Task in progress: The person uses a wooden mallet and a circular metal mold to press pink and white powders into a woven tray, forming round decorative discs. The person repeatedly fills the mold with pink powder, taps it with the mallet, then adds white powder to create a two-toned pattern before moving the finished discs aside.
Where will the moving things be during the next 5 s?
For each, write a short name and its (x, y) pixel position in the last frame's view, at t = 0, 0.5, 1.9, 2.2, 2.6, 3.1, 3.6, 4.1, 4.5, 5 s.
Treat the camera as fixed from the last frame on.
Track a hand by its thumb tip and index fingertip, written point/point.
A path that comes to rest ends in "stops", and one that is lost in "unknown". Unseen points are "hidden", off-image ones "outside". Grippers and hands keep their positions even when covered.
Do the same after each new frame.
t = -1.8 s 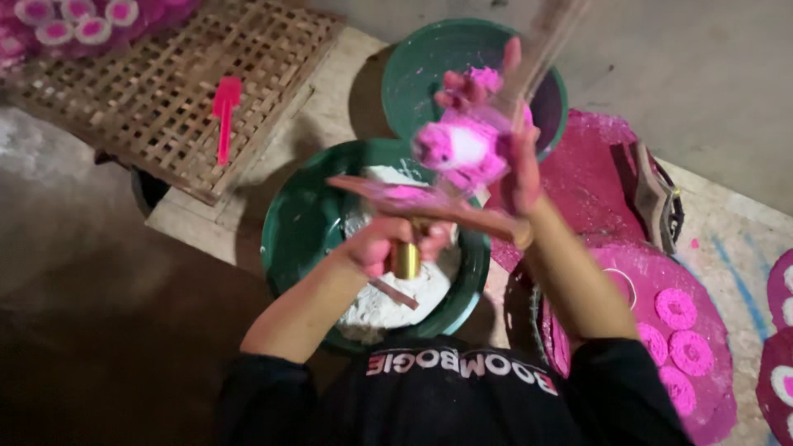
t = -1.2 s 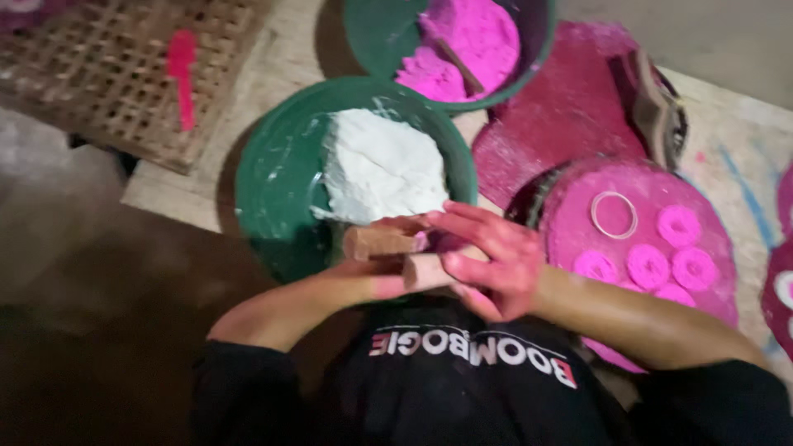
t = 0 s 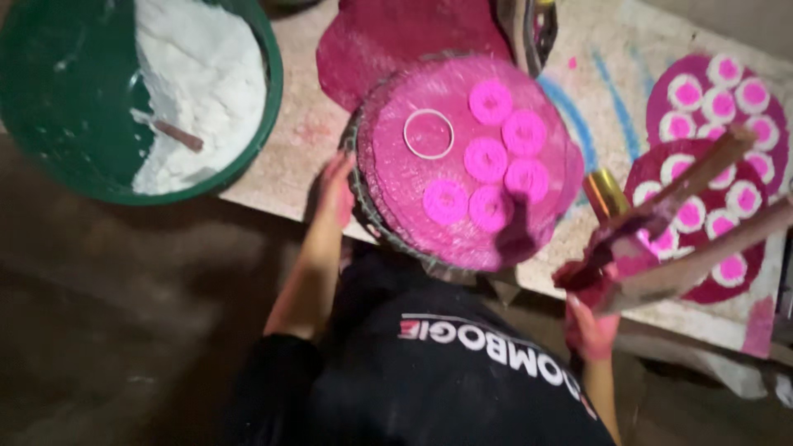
wooden dough press with brass nozzle, pink-stained: (638, 250) (579, 206) (451, 191) (478, 132) (440, 111) (463, 104) (464, 109) (491, 107) (549, 116) (566, 191)
thin white ring mold: (428, 134) (415, 165) (425, 140) (425, 140) (425, 140) (425, 140) (425, 140) (425, 140) (432, 136) (434, 137)
round woven tray with pink mats: (461, 161) (446, 159) (448, 143) stops
left hand: (352, 157)/(354, 145) (358, 181)/(357, 166) (368, 54)/(454, 52) (379, 40)/(407, 36) (345, 33)/(360, 37) (373, 23)/(395, 28) (378, 32)/(397, 36) (422, 80)/(443, 109) (417, 136)/(409, 75) (437, 170)/(423, 94)
right hand: (567, 296)/(599, 255) (522, 266)/(548, 220) (517, 217)/(465, 243) (520, 148)/(495, 193) (469, 126)/(481, 183) (483, 126)/(494, 158) (488, 128)/(494, 174) (514, 136)/(512, 164) (557, 152)/(532, 165) (561, 230)/(532, 226)

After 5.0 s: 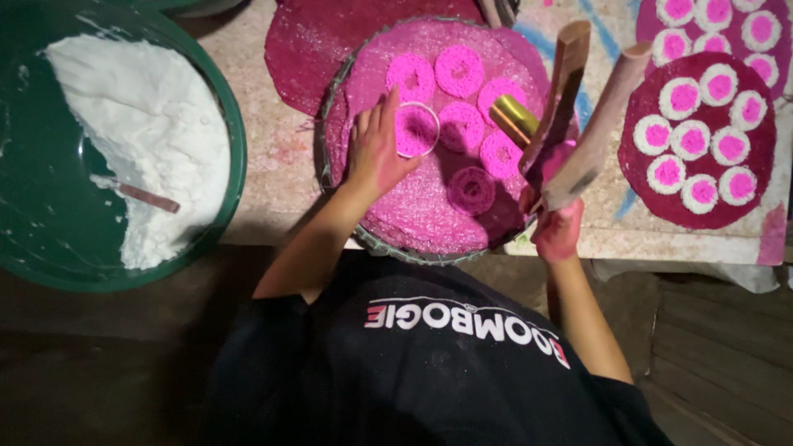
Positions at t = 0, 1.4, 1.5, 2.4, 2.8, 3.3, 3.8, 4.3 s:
wooden dough press with brass nozzle, pink-stained: (560, 155) (409, 142) (407, 144) (421, 138) (421, 122) (479, 105) (529, 157) (530, 143)
thin white ring mold: (411, 129) (396, 176) (396, 176) (396, 176) (396, 176) (396, 176) (406, 177) (373, 171)
left hand: (422, 159)/(389, 83) (272, 95)/(310, 109) (281, 101)/(313, 114) (316, 98)/(335, 110) (324, 90)/(378, 98) (371, 174)/(378, 131) (409, 200)/(392, 138) (390, 208)/(343, 144)
right hand: (563, 197)/(532, 197) (439, 151)/(462, 174) (440, 152)/(474, 186) (453, 142)/(472, 161) (459, 132)/(466, 139) (520, 130)/(494, 131) (562, 202)/(524, 183) (556, 184)/(517, 187)

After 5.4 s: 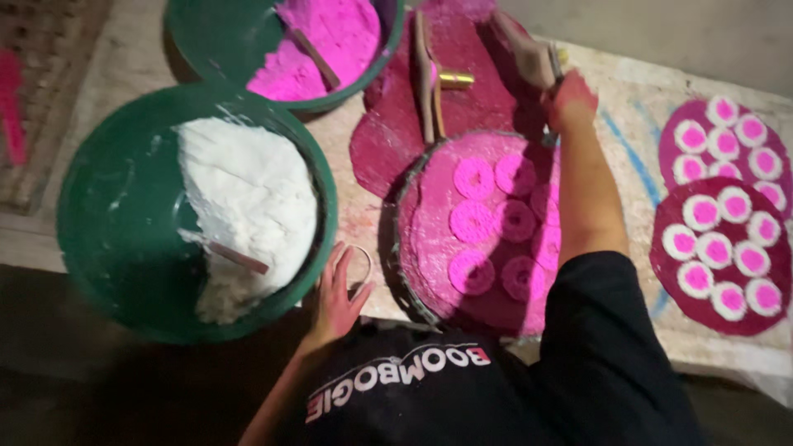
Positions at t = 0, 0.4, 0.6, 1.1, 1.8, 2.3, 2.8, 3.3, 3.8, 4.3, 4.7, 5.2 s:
wooden dough press with brass nozzle, white-stained: (535, 59) (493, 159) (511, 203) (497, 208) (514, 185) (583, 191) outside outside outside outside outside outside
thin white ring mold: (349, 268) (322, 246) stops
wooden-handled spatula with white dough: (228, 254) (228, 254) (228, 254) (228, 254) (228, 254) (228, 254) (228, 254) (228, 254) (228, 254) (165, 224) (132, 120) (213, 201)
left hand: (371, 285)/(349, 247) (405, 160)/(412, 132) (446, 127)/(461, 137) (442, 141)/(446, 160) (452, 184)/(445, 171) (448, 241)/(463, 202) outside (57, 444)/(101, 391) outside outside outside outside
right hand: (540, 94)/(563, 78) (546, 181)/(523, 209) (548, 214)/(538, 245) (530, 222)/(527, 232) (548, 205)/(542, 222) (607, 230)/(569, 237) outside/(493, 397) outside/(132, 413) outside (134, 237)/(141, 235) (79, 124)/(92, 124) (165, 210)/(152, 210)

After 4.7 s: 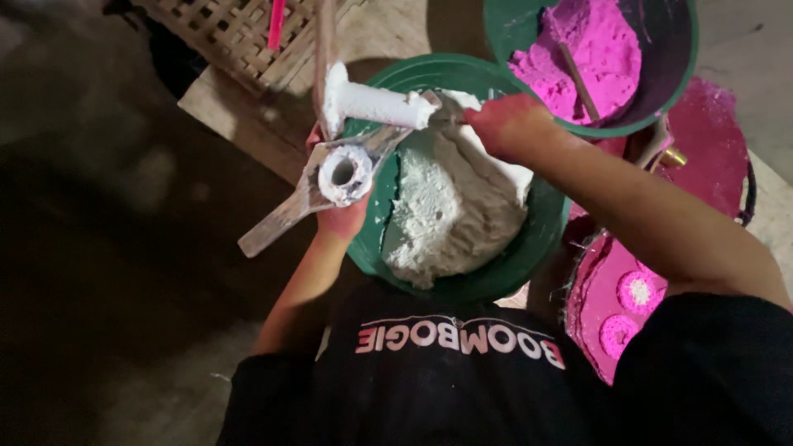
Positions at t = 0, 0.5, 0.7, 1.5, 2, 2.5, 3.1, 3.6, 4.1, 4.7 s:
wooden dough press with brass nozzle, white-stained: (343, 167) (355, 162) (381, 166) (391, 176) (385, 169) (393, 141) (383, 111) (365, 76) (476, 186) (576, 301)
wooden-handled spatula with white dough: (456, 114) (466, 207) (488, 240) (448, 189) (465, 177) (445, 173) (453, 131) (447, 132) (474, 170) (510, 219)
left hand: (368, 172)/(334, 138) (378, 161)/(342, 124) (396, 160)/(374, 123) (404, 189)/(389, 127) (396, 170)/(382, 100) (404, 144)/(379, 79) (404, 112)/(379, 39) (390, 102)/(387, 64) (449, 232)/(478, 218) (523, 340)/(557, 326)
right hand: (482, 129)/(475, 126) (497, 226)/(471, 213) (512, 251)/(494, 240) (558, 243)/(551, 218) (564, 234)/(549, 210) (511, 207)/(502, 183) (473, 175)/(462, 145) (465, 181)/(458, 149) (602, 197)/(606, 111) (754, 312)/(706, 244)

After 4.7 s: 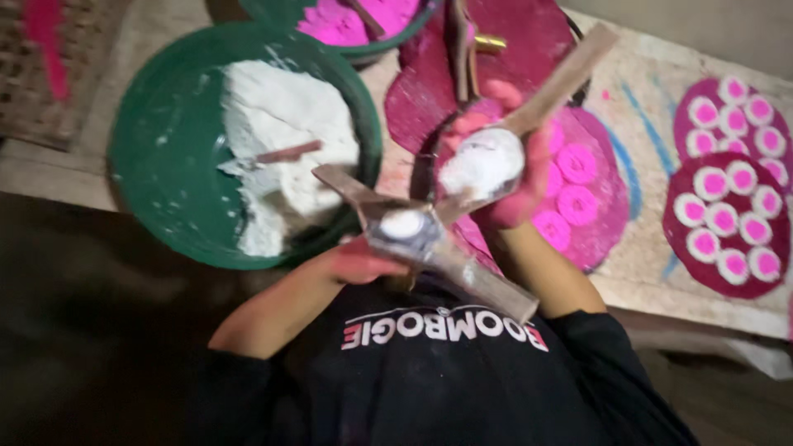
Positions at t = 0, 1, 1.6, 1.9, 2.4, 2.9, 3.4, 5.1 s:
wooden dough press with brass nozzle, white-stained: (428, 211) (384, 196) (276, 193) (443, 188) (538, 246) (557, 190) (561, 203) (602, 187)
left hand: (417, 272)/(440, 243) (393, 229)/(391, 199) (307, 221)/(299, 194) (437, 246)/(454, 229) (494, 255)/(517, 225) (540, 212)/(552, 190) (463, 127)/(488, 126) (530, 92)/(559, 109)
right hand: (548, 136)/(491, 100) (466, 188)/(476, 178) (421, 182)/(393, 162) (544, 148)/(506, 101) (612, 278)/(645, 234) (633, 204)/(584, 188) (613, 209)/(587, 248) (651, 202)/(613, 233)

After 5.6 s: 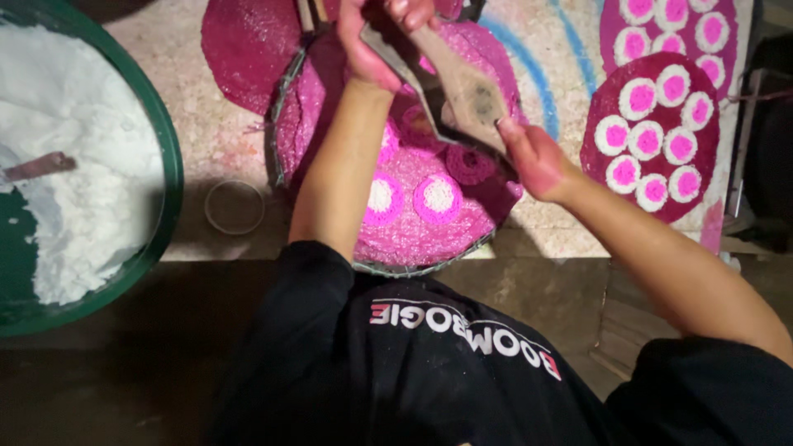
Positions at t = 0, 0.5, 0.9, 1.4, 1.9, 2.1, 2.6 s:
wooden dough press with brass nozzle, white-stained: (461, 102) (432, 120) (530, 121) (514, 123) (403, 171) (400, 158) (406, 157)
round woven tray with pink mats: (399, 142) (399, 142) (393, 142) (374, 139) (354, 160) stops
left hand: outside/(387, 13) outside (330, 248)/(298, 207) (257, 160)/(246, 123) (256, 70)/(320, 74) (250, 66)/(303, 86) (261, 71)/(312, 89)
right hand: (504, 121)/(509, 158) (486, 144)/(460, 161) (510, 216)/(489, 153) (518, 213)/(495, 165) (462, 179)/(435, 199) (455, 170)/(454, 202) (443, 177)/(450, 192)

